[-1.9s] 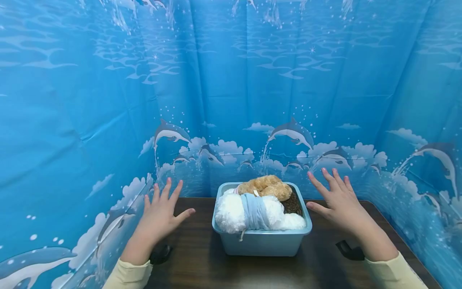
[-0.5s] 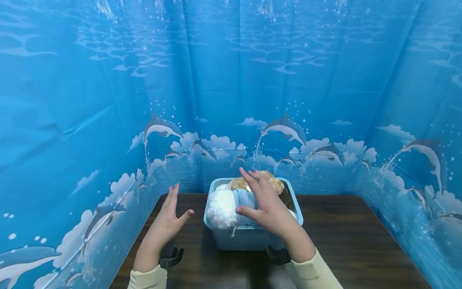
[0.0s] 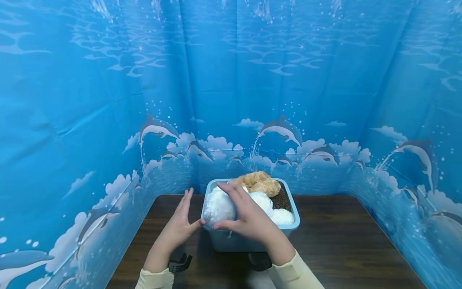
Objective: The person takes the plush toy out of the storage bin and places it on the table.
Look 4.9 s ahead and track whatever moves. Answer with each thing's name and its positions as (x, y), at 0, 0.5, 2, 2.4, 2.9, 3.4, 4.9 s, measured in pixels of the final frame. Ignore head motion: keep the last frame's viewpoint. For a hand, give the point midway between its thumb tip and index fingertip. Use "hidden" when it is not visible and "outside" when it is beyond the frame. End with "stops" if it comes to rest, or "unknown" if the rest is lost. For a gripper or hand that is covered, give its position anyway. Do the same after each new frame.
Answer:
white teddy bear in blue hoodie: (231, 206) (242, 208) (239, 207) (240, 207) (242, 205) (244, 201) (268, 192)
left hand: (195, 203) (206, 209) (208, 210) unknown
right hand: (209, 205) (209, 212) (224, 202) (223, 205) (227, 204) (234, 201) (258, 198)

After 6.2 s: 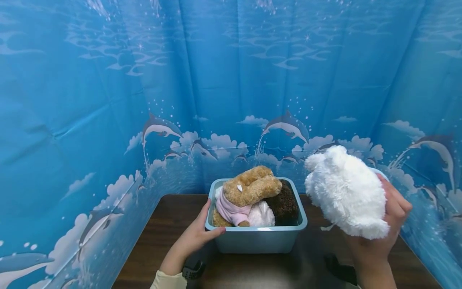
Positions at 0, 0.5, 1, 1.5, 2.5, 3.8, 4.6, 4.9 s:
white teddy bear in blue hoodie: hidden (379, 179) (383, 177) (381, 190) (375, 203) (379, 207) (377, 203) (375, 202)

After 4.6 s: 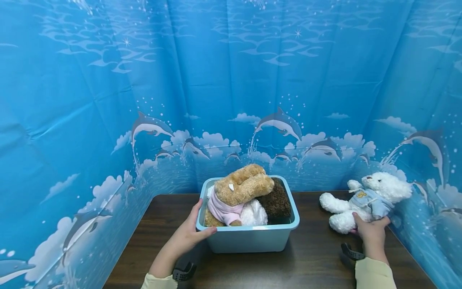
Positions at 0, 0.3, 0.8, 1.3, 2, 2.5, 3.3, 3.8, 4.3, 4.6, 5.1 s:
right hand: (367, 214) (367, 213) (355, 219) (352, 219) (359, 213) (376, 209) (381, 178) (314, 159) (237, 163) (206, 185) (220, 207)

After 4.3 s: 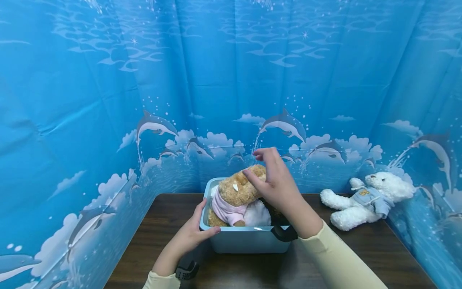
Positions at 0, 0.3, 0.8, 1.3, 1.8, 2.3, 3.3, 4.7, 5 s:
tan teddy bear in pink hoodie: (235, 197) (235, 197) (236, 198) (236, 200) (236, 201) (236, 198) (258, 180) (397, 177) (392, 180)
right hand: (243, 163) (211, 184) (223, 207) (228, 200) (229, 204) (230, 198) (267, 188) (398, 186) (386, 184)

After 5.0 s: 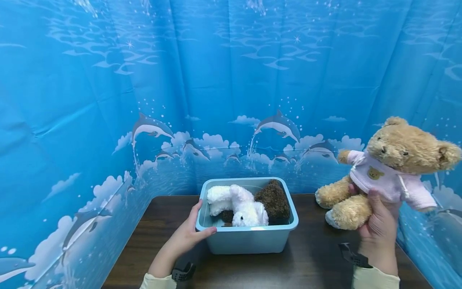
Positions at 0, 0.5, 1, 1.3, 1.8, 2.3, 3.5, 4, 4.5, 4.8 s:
tan teddy bear in pink hoodie: (381, 177) (358, 180) (359, 187) (344, 195) (332, 196) (324, 197) (323, 202) (314, 200) stops
right hand: (376, 181) (362, 180) (360, 188) (341, 196) (326, 197) (320, 202) (310, 213) (327, 220) (378, 211) (338, 171)

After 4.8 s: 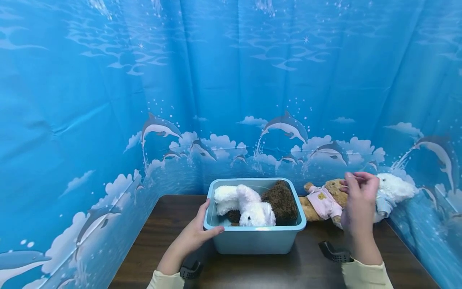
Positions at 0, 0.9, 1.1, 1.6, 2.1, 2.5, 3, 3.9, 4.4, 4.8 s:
dark brown teddy bear: (279, 203) (279, 203) (277, 203) (276, 204) (274, 202) (272, 200) (270, 191) (286, 166) (325, 168) (357, 182)
right hand: (347, 172) (267, 193) (268, 200) (269, 204) (267, 201) (263, 201) (261, 188) (285, 161) (338, 162) (382, 175)

